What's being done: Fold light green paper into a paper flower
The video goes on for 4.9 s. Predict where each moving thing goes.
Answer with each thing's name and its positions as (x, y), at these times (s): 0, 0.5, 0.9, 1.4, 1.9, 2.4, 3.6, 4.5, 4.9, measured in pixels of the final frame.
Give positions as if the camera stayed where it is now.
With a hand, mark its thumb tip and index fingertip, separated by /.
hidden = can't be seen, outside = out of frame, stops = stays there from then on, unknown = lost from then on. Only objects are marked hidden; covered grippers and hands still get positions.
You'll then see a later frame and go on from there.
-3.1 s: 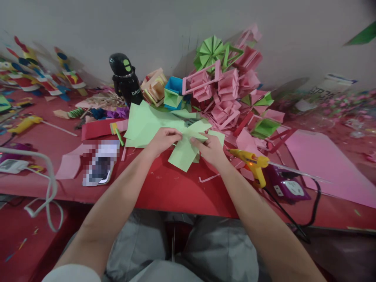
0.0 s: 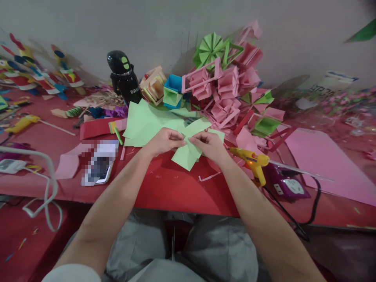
light green folded paper: (188, 150) (189, 144) (187, 139) (189, 136) (190, 133) (189, 134) (186, 142) stops
left hand: (189, 145)/(185, 143) (187, 140)/(181, 139) (184, 133)/(177, 133) (183, 131)/(179, 130) (185, 136)/(183, 128) (183, 136)/(178, 130) (186, 135)/(181, 137) (188, 136)/(186, 138) (186, 137)/(184, 136)
right hand: (189, 139)/(192, 143) (187, 144)/(190, 128) (194, 134)/(199, 118) (192, 135)/(198, 135) (191, 135)/(198, 137) (189, 147)/(195, 142) (188, 138)/(192, 147) (189, 138)/(187, 137) (192, 136)/(189, 136)

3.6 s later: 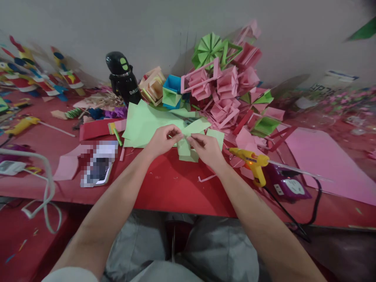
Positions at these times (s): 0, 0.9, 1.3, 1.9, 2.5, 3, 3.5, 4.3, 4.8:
light green folded paper: (185, 143) (185, 142) (185, 140) (185, 139) (186, 142) (186, 142) (187, 142) (183, 145) (182, 152)
left hand: (185, 135)/(181, 138) (187, 136)/(186, 139) (185, 137)/(184, 137) (187, 136)/(183, 136) (184, 134)/(181, 137) (186, 133)/(182, 136) (186, 132)/(184, 134) (184, 140)/(181, 139) (187, 144)/(183, 145)
right hand: (188, 139)/(191, 147) (188, 138)/(186, 138) (192, 136)/(188, 136) (191, 137)/(187, 134) (191, 136)/(189, 137) (191, 136)/(191, 137) (192, 135)/(193, 141) (190, 138)/(193, 143) (187, 143)/(191, 148)

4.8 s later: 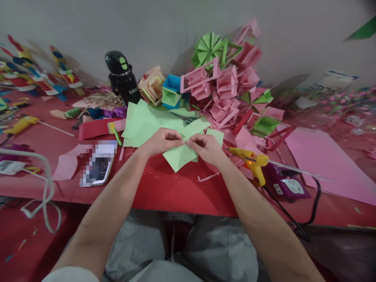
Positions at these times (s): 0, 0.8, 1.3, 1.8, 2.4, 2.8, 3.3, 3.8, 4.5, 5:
light green folded paper: (182, 152) (179, 149) (179, 148) (177, 146) (182, 140) (188, 142) (186, 143) (185, 144) (186, 142) (190, 139)
left hand: (186, 144)/(182, 145) (186, 136)/(182, 140) (183, 134)/(182, 137) (181, 131)/(179, 134) (181, 137)/(175, 140) (181, 136)/(184, 133) (184, 134)/(183, 133) (186, 136)/(185, 137) (184, 133)/(180, 137) (192, 137)/(180, 142)
right hand: (186, 142)/(190, 148) (185, 141)/(190, 147) (185, 139)/(196, 148) (189, 137)/(195, 147) (193, 134)/(192, 129) (190, 138)/(194, 139) (188, 147)/(190, 143) (187, 139)/(188, 141) (190, 135)/(190, 140) (195, 131)/(195, 136)

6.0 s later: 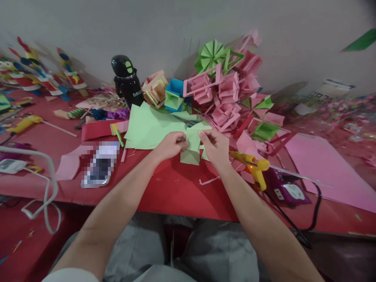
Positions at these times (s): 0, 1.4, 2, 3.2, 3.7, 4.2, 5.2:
light green folded paper: (193, 139) (185, 137) (188, 142) (189, 143) (190, 146) (192, 142) (187, 137)
left hand: (189, 142)/(184, 145) (186, 139)/(184, 128) (186, 143)/(182, 132) (183, 138)/(183, 135) (184, 140)/(187, 136) (184, 139)/(188, 135) (182, 126)/(180, 126)
right hand: (200, 131)/(200, 137) (192, 137)/(191, 129) (196, 134)/(199, 132) (202, 133)/(196, 130) (190, 140)/(194, 145) (189, 141)/(191, 144) (196, 134)/(199, 131)

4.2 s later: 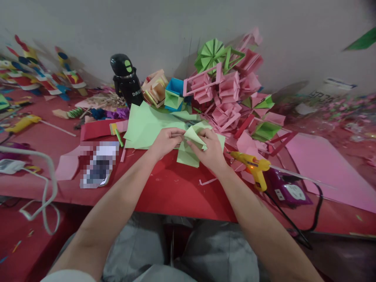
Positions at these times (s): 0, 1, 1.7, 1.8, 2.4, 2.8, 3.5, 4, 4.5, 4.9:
light green folded paper: (192, 143) (187, 137) (191, 154) (192, 154) (192, 140) (192, 146) (191, 137) (194, 141) (194, 138) (189, 129)
left hand: (184, 139)/(188, 135) (182, 126)/(180, 126) (190, 147)/(190, 140) (189, 149)/(191, 141) (187, 142)/(185, 146) (188, 146)/(184, 151) (187, 138)/(183, 144) (191, 139)/(190, 144) (188, 135)/(188, 139) (184, 129)/(183, 135)
right hand: (189, 142)/(191, 145) (196, 135)/(199, 131) (189, 144)/(187, 143) (189, 143)/(187, 141) (195, 140)/(193, 134) (191, 144)/(187, 138) (195, 137)/(195, 134) (193, 139)/(188, 138) (191, 141)/(183, 136) (187, 142)/(183, 132)

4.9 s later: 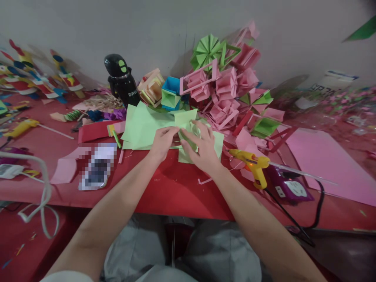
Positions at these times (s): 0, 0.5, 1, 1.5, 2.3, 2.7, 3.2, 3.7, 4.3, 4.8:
light green folded paper: (186, 128) (188, 136) (187, 135) (188, 138) (189, 135) (189, 137) (187, 136) (182, 134) stops
left hand: (181, 128)/(180, 134) (182, 127)/(179, 137) (187, 132)/(182, 136) (189, 135)/(183, 142) (184, 127)/(180, 136) (185, 127)/(181, 138) (187, 130)/(176, 142) unknown
right hand: (184, 141)/(180, 131) (192, 132)/(198, 141) (189, 137)/(192, 142) (188, 138)/(190, 140) (189, 136)/(190, 140) (189, 135)/(192, 140) (187, 137)/(191, 143) (187, 137)/(194, 146) (187, 137)/(192, 144) (191, 137)/(192, 141)

